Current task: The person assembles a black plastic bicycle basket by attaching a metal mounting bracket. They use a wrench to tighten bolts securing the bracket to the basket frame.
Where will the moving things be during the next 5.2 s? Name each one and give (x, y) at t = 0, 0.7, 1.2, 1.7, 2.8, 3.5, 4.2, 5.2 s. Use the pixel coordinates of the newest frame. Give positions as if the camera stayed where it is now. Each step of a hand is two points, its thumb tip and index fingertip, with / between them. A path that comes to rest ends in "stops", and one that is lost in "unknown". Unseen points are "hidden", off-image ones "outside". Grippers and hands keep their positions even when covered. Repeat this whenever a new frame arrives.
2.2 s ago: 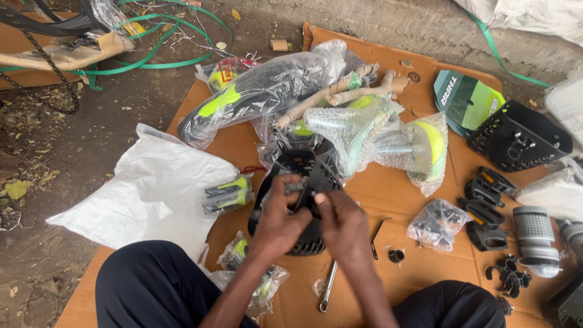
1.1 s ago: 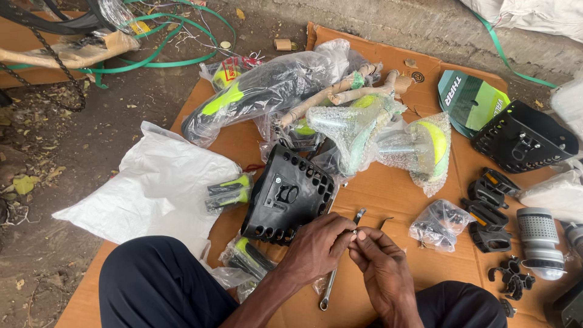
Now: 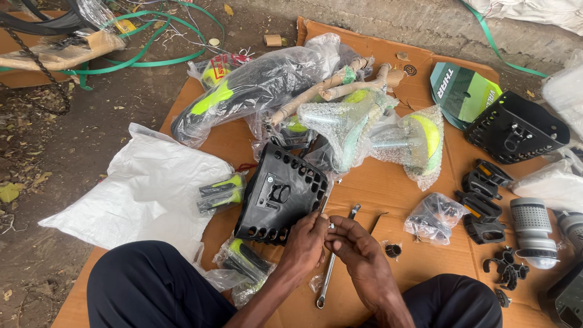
small silver nut: (332, 226) hidden hidden hidden hidden hidden hidden (347, 209)
left hand: (323, 213)/(331, 228) (310, 202)/(313, 211) (238, 174)/(243, 182) (235, 179)/(243, 193) (261, 204)/(268, 205) (263, 201)/(269, 203) (264, 187)/(253, 217) (275, 198)/(274, 187)
right hand: (332, 239)/(326, 220) (341, 216)/(327, 218) (280, 188)/(281, 181) (277, 193)/(277, 184) (280, 194)/(279, 188) (281, 194)/(280, 188) (281, 194)/(281, 188) (342, 209)/(335, 196)

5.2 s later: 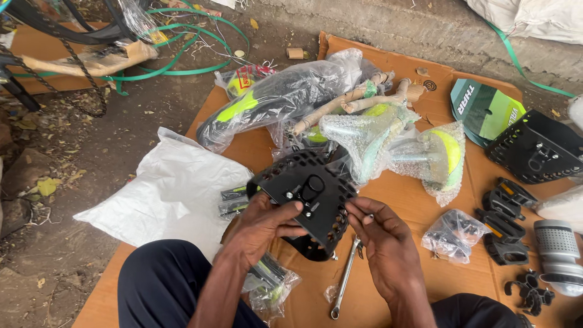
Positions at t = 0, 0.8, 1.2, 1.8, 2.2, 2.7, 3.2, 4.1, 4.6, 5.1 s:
small silver nut: (370, 217) (323, 221) (321, 221) (321, 222) (322, 224) (320, 224) (321, 221) hidden hidden hidden
left hand: (299, 202)/(297, 191) (313, 211)/(315, 209) (312, 214)/(316, 210) (312, 214)/(315, 212) (312, 214)/(315, 214) (312, 214)/(315, 211) (313, 214)/(317, 211) (317, 217)/(320, 210) (323, 196)/(328, 214) (324, 193)/(320, 214)
right hand: (365, 217)/(358, 203) (325, 226)/(325, 218) (324, 229)/(325, 225) (324, 228)/(321, 219) (324, 229)/(322, 221) (317, 235)/(326, 230) (325, 228)/(327, 232) (326, 223)/(333, 212) (346, 226)/(341, 219) (339, 227)/(334, 221)

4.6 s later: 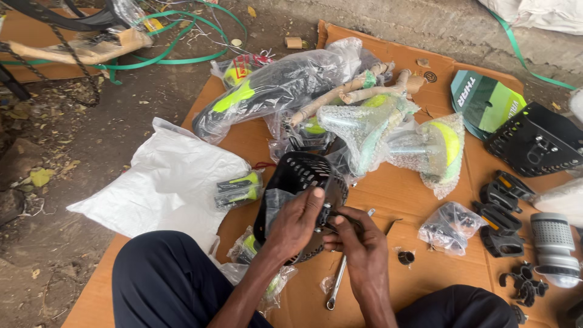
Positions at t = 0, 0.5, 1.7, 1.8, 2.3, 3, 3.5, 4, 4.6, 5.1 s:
large silver ring wrench: (339, 275) (339, 275) (342, 264) (342, 264) (370, 269) (354, 215) (336, 217) (343, 187) (356, 212) (345, 194)
flat black metal support strut: (369, 214) (369, 214) (373, 242) (373, 245) (354, 249) stops
left hand: (318, 190)/(324, 208) (320, 187)/(316, 208) (291, 168)/(295, 190) (292, 171)/(289, 197) (309, 179)/(288, 204) (321, 182)/(303, 214) (320, 181)/(303, 213) (329, 186)/(311, 216) (327, 184)/(310, 210) (320, 185)/(305, 205)
right hand: (342, 220)/(337, 213) (334, 221)/(329, 215) (334, 265)/(355, 253) (339, 267)/(354, 250) (371, 265)/(363, 257) (355, 219)/(353, 215) (332, 227)/(332, 225) (359, 198)/(346, 189) (359, 212)/(360, 208) (343, 197)/(340, 190)

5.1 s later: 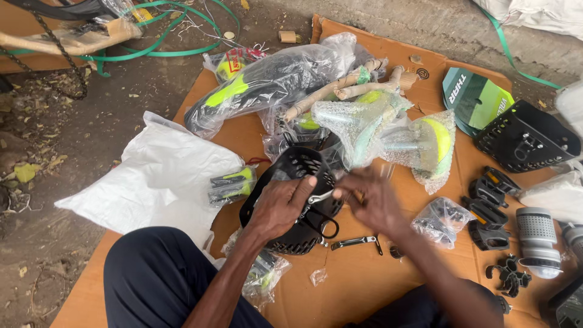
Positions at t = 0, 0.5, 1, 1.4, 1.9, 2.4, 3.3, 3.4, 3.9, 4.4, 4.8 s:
black plastic bicycle basket with ring bracket: (291, 200) (293, 201) (289, 201) (285, 202) (289, 203) (295, 195) (304, 194) (303, 195) (310, 193) (312, 200) (316, 192)
large silver ring wrench: (337, 190) (346, 208) (335, 156) (325, 192) (341, 210) (350, 244) (331, 238) (329, 237) (300, 266) (361, 200) (398, 200)
left hand: (312, 182)/(297, 203) (316, 181)/(293, 206) (316, 182)/(301, 205) (302, 183)/(290, 203) (308, 183)/(298, 209) (308, 205)/(303, 208) (316, 196)/(305, 216) (315, 196)/(305, 213) (327, 207)/(308, 227) (328, 212)/(311, 228) (332, 222)/(312, 229)
right hand: (335, 194)/(332, 187) (343, 210)/(343, 209) (334, 188)/(330, 182) (322, 192)/(327, 192) (342, 213)/(337, 217) (355, 234)/(342, 242) (332, 231)/(323, 246) (330, 228)/(322, 243) (304, 271)/(310, 244) (368, 181)/(363, 188) (403, 196)/(395, 194)

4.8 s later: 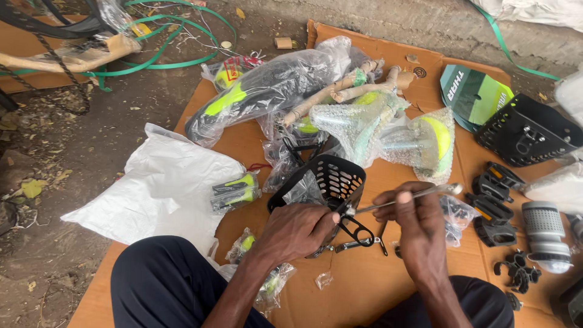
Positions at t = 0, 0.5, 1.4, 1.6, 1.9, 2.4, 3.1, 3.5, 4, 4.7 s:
black plastic bicycle basket with ring bracket: (319, 193) (332, 204) (329, 198) (314, 196) (298, 210) (277, 195) (283, 193) (282, 194) (287, 195) (287, 197)
large silver ring wrench: (401, 200) (396, 214) (323, 214) (307, 206) (253, 184) (239, 179) (256, 179) (254, 180) (274, 189) (268, 186)
slim silver ring wrench: (327, 242) (327, 242) (327, 242) (327, 242) (327, 242) (360, 234) (313, 223) (311, 219) (302, 258) (297, 294)
left hand: (335, 222)/(316, 230) (346, 260)/(335, 235) (343, 242)/(335, 235) (327, 232)/(329, 227) (290, 212)/(288, 210) (284, 205)/(287, 193) (293, 188)/(284, 206) (296, 190)/(287, 206) (308, 202)/(302, 209) (305, 198)/(298, 205)
right hand: (406, 195)/(398, 194) (395, 209)/(382, 211) (323, 228)/(322, 208) (399, 180)/(388, 180) (356, 222)/(359, 219) (361, 244)/(357, 236) (321, 241)/(312, 238) (320, 230)/(314, 235) (311, 251)/(300, 264) (329, 300)/(315, 283)

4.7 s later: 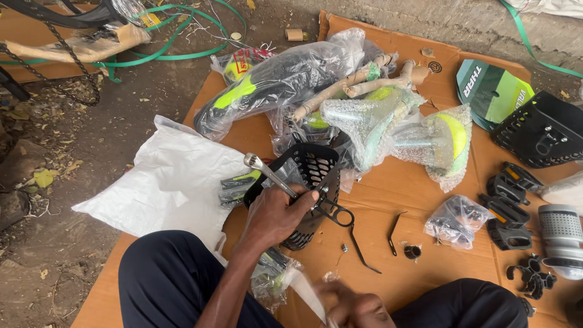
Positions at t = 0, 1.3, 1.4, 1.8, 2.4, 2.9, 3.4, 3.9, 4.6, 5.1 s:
black plastic bicycle basket with ring bracket: (297, 191) (305, 189) (305, 189) (306, 190) stops
large silver ring wrench: (278, 180) (294, 184) (289, 181) (294, 182) (308, 185) (301, 181) (300, 183) (303, 183) (300, 179) (297, 184)
slim silver ring wrench: (310, 296) (295, 268) (303, 270) (333, 244) (300, 270) (339, 245) (301, 272) (326, 264) (314, 262) (366, 271)
left hand: (315, 194)/(308, 200) (324, 202)/(316, 214) (326, 202)/(316, 212) (327, 205)/(317, 210) (330, 206)/(320, 219) (329, 202)/(318, 211) (326, 198)/(310, 218) (329, 204)/(317, 219) (329, 200)/(316, 217) (330, 207)/(318, 215)
right hand: (337, 298)/(323, 279) (316, 247)/(301, 252) (318, 251)/(301, 257) (334, 235)/(325, 245) (320, 246)/(307, 250) (335, 235)/(327, 247) (315, 244)/(307, 246) (333, 247)/(320, 255) (321, 239)/(310, 252) (367, 265)/(355, 262)

